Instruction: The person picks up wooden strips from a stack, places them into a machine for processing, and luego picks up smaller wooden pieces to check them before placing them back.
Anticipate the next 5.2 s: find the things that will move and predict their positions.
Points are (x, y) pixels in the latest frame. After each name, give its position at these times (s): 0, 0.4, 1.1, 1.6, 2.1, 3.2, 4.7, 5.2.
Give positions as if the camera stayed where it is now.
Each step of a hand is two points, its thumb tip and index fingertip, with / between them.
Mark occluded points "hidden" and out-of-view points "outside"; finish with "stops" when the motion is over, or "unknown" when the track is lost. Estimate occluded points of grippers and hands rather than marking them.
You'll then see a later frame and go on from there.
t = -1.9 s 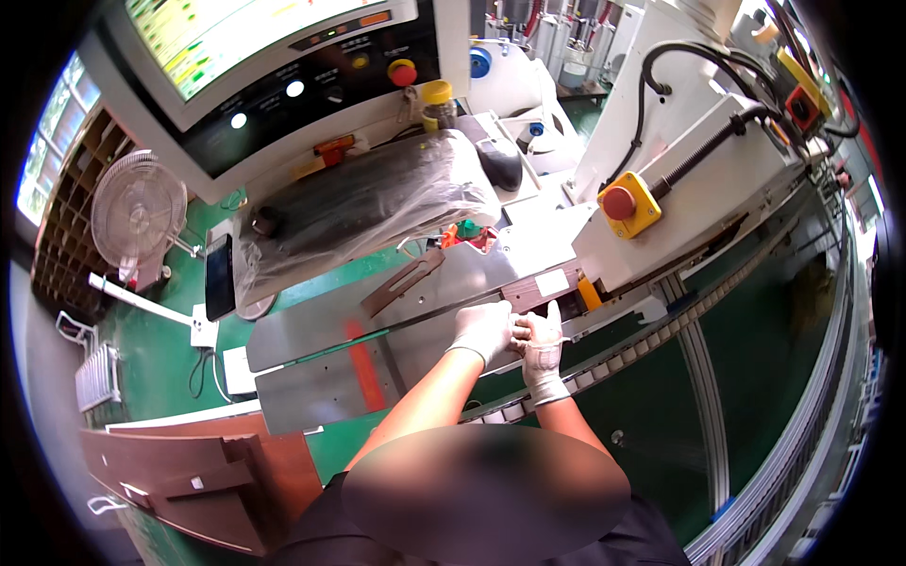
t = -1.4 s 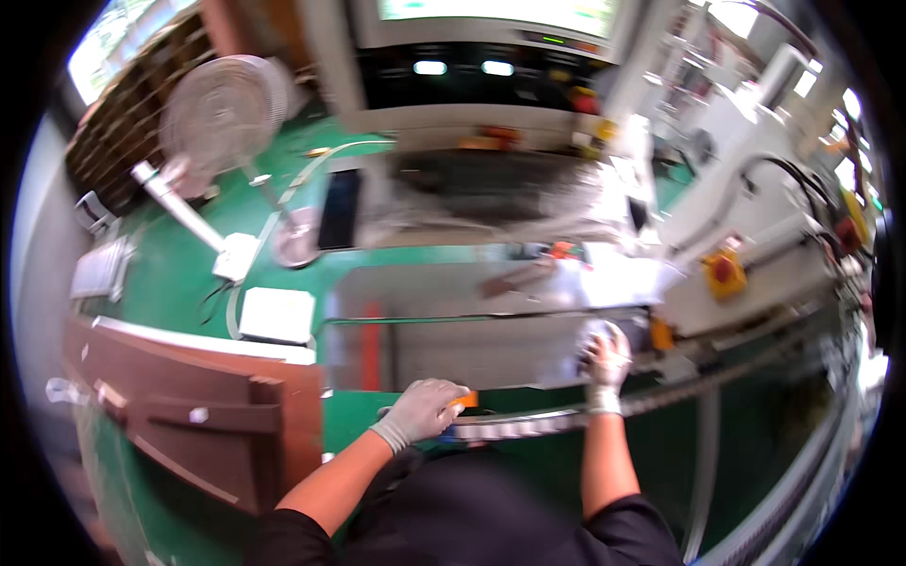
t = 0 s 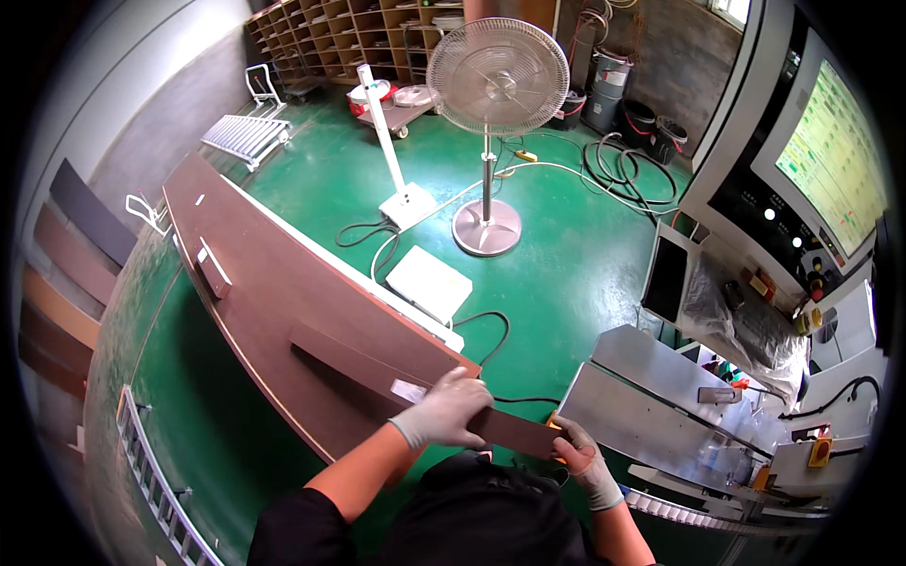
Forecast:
long brown wooden strip with label: (418, 396) (531, 422) (653, 438) (665, 420) (679, 427) (766, 459) hidden hidden
left hand: (480, 440)/(485, 404) (487, 425)/(496, 403) (572, 423)/(594, 385) (594, 407)/(612, 367) (612, 421)/(628, 376) (704, 459)/(720, 452) (346, 401)/(322, 391) (282, 331)/(252, 332)
right hand: (558, 439)/(555, 423) (631, 443)/(629, 428) (722, 485)/(721, 476) (718, 505)/(718, 505) (718, 508)/(718, 505) (720, 504)/(722, 501) (602, 398)/(602, 397) (629, 409)/(636, 409)

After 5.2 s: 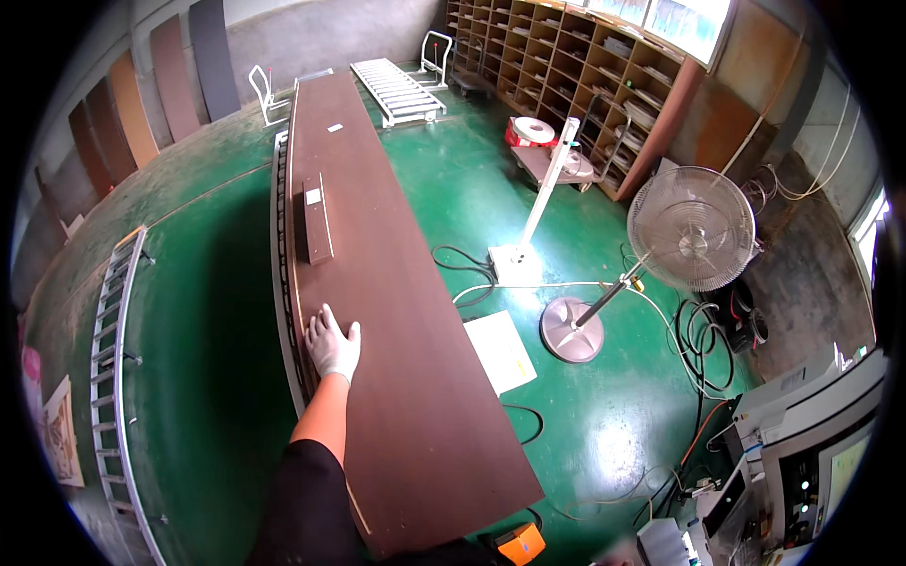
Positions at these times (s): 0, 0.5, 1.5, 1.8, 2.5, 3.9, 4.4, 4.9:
short brown wooden strip with label: (316, 216) (317, 204) (402, 343) (421, 383) (499, 434) outside outside outside
left hand: (355, 326)/(321, 305) (325, 242)/(300, 229) (378, 414)/(361, 386) (385, 450)/(366, 421) (361, 450)/(381, 444) outside outside outside
right hand: (607, 558)/(613, 561) outside (595, 545)/(605, 544) (613, 541)/(606, 545) (601, 540)/(600, 536) outside outside outside

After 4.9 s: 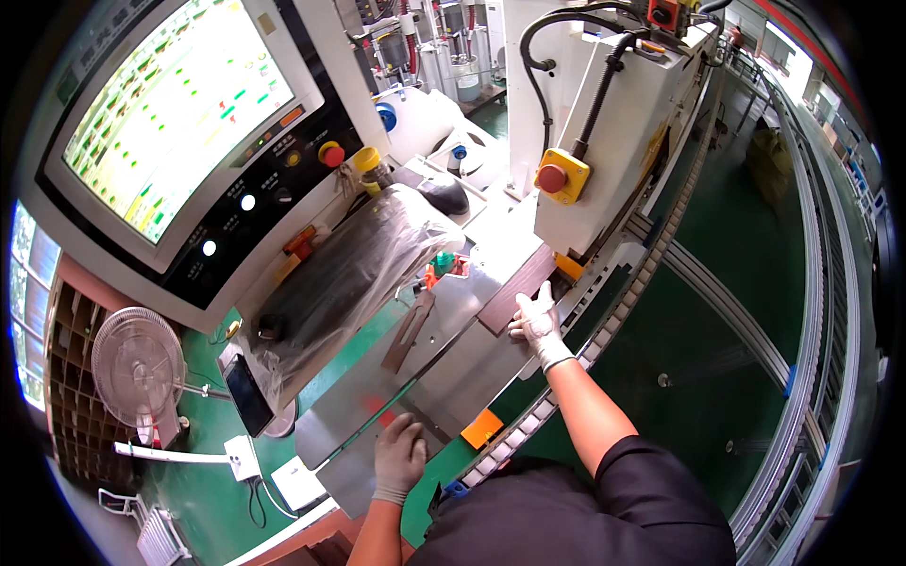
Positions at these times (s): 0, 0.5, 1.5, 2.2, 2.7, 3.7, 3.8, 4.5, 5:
short brown wooden strip with label: (517, 290) (534, 266) hidden hidden hidden hidden hidden hidden hidden
short brown wooden strip with label and holes: outside outside outside outside (309, 501) (384, 480) (393, 473) (424, 443) (424, 426)
left hand: (421, 440)/(420, 426) (404, 445)/(400, 432) (318, 550)/(305, 545) outside (329, 544)/(303, 530) (382, 520)/(350, 493) (398, 518)/(363, 489) (391, 480)/(370, 462) (390, 471)/(377, 459)
right hand: (519, 297)/(547, 283) (528, 285)/(550, 275) (492, 333)/(489, 327) (406, 409)/(403, 404) (402, 411)/(398, 408) (408, 490)/(397, 456) (405, 486)/(393, 458) (416, 455)/(407, 430) (422, 457)/(418, 439)

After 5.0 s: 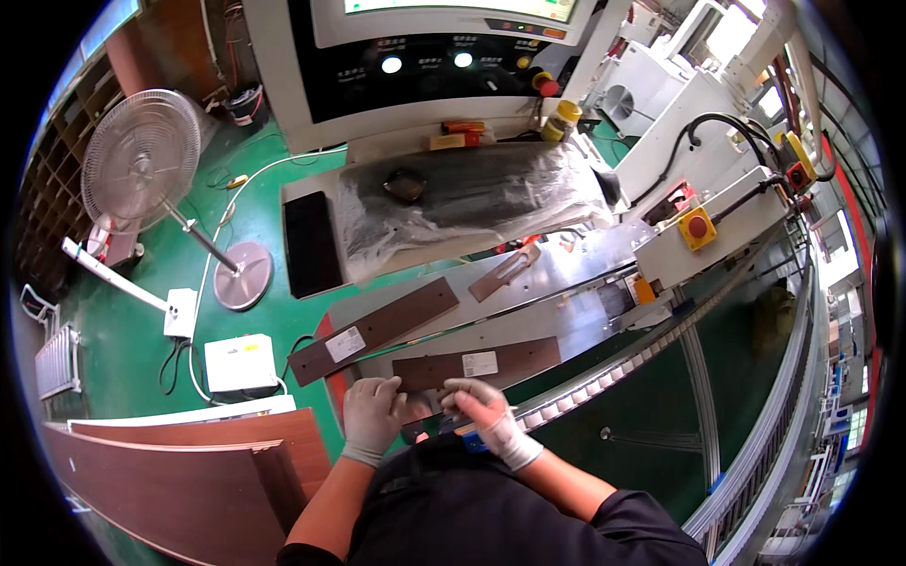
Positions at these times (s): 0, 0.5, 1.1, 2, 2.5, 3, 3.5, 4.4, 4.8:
short brown wooden strip with label and holes: (477, 365) (521, 319) (534, 311) (621, 274) hidden hidden hidden hidden hidden
short brown wooden strip with label and holes: (375, 330) (375, 330) (375, 330) (375, 330) (375, 330) (398, 349) (292, 381) (354, 442) (410, 457)
small brown slotted scraper piece: (504, 272) (504, 272) (504, 272) (504, 272) (504, 272) (504, 272) (504, 272) (469, 346) (495, 444)
left hand: (401, 400)/(395, 381) (449, 378)/(450, 354) (439, 378)/(442, 353) (440, 373)/(442, 356) (419, 381)/(420, 362) (375, 380)/(362, 342) (257, 389)/(304, 339) (333, 423)/(373, 414) (423, 460)/(418, 427)
right hand: (457, 396)/(452, 377) (514, 351)/(520, 338) (457, 365)/(483, 349) (597, 295)/(586, 291) (514, 348)/(514, 341) (502, 352)/(504, 337) (508, 358)/(507, 346) (470, 341)/(466, 332) (466, 429)/(452, 411)

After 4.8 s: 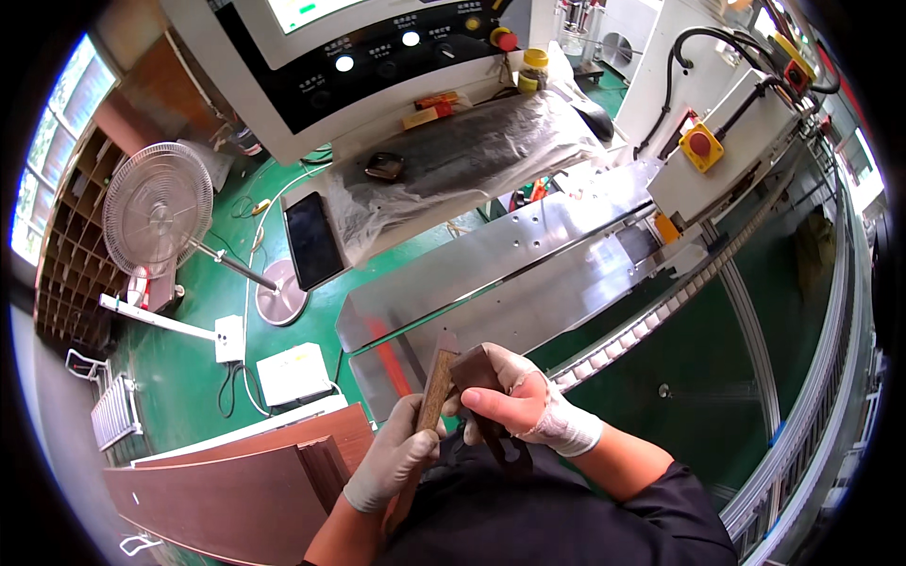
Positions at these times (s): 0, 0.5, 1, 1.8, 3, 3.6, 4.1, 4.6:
short brown wooden strip with label and holes: (423, 432) (448, 412) (460, 412) (457, 396) (394, 371) (476, 338) (521, 291) (557, 270)
small brown slotted scraper piece: (490, 409) (498, 427) (496, 425) (498, 380) (516, 373) (580, 346) (567, 322) (557, 338)
left hand: (430, 432)/(437, 402) (455, 459)/(437, 404) (469, 468)/(445, 408) (461, 443)/(444, 395) (311, 390)/(338, 366) (395, 378)/(390, 373) (457, 346)/(431, 355) (494, 324)/(481, 333)
right hand: (465, 395)/(455, 379) (491, 401)/(471, 402) (490, 411)/(479, 409) (485, 388)/(488, 394) (494, 364)/(494, 359) (579, 306)/(577, 305) (571, 283)/(590, 276) (547, 303)/(568, 286)

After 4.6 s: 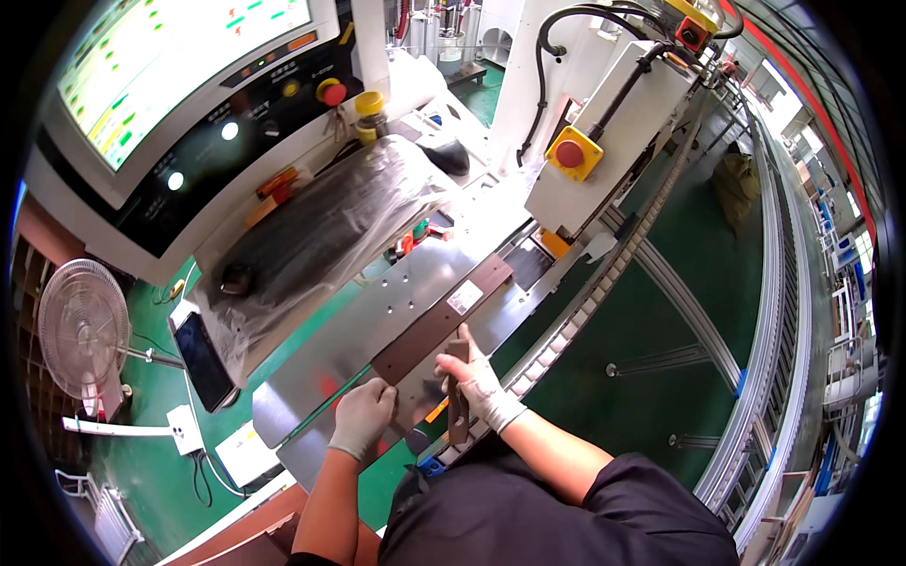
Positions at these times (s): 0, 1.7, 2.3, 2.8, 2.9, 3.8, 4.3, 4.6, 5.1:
small brown slotted scraper piece: (457, 391) (430, 334) (401, 302) (401, 302) (401, 302) hidden hidden hidden hidden
left hand: (393, 388)/(386, 397) (414, 415)/(399, 404) (423, 414)/(408, 401) (419, 435)/(402, 419) (382, 468)/(362, 457) (245, 547)/(234, 556) (248, 546)/(238, 550) (254, 549)/(244, 551) (260, 556)/(250, 556)
right hand: (438, 357)/(463, 326) (443, 283)/(426, 296) (456, 286)/(458, 255) (399, 367)/(391, 365) (386, 375)/(379, 372) (355, 390)/(356, 385) (301, 448)/(301, 434) (299, 450)/(302, 442) (287, 454)/(291, 450)

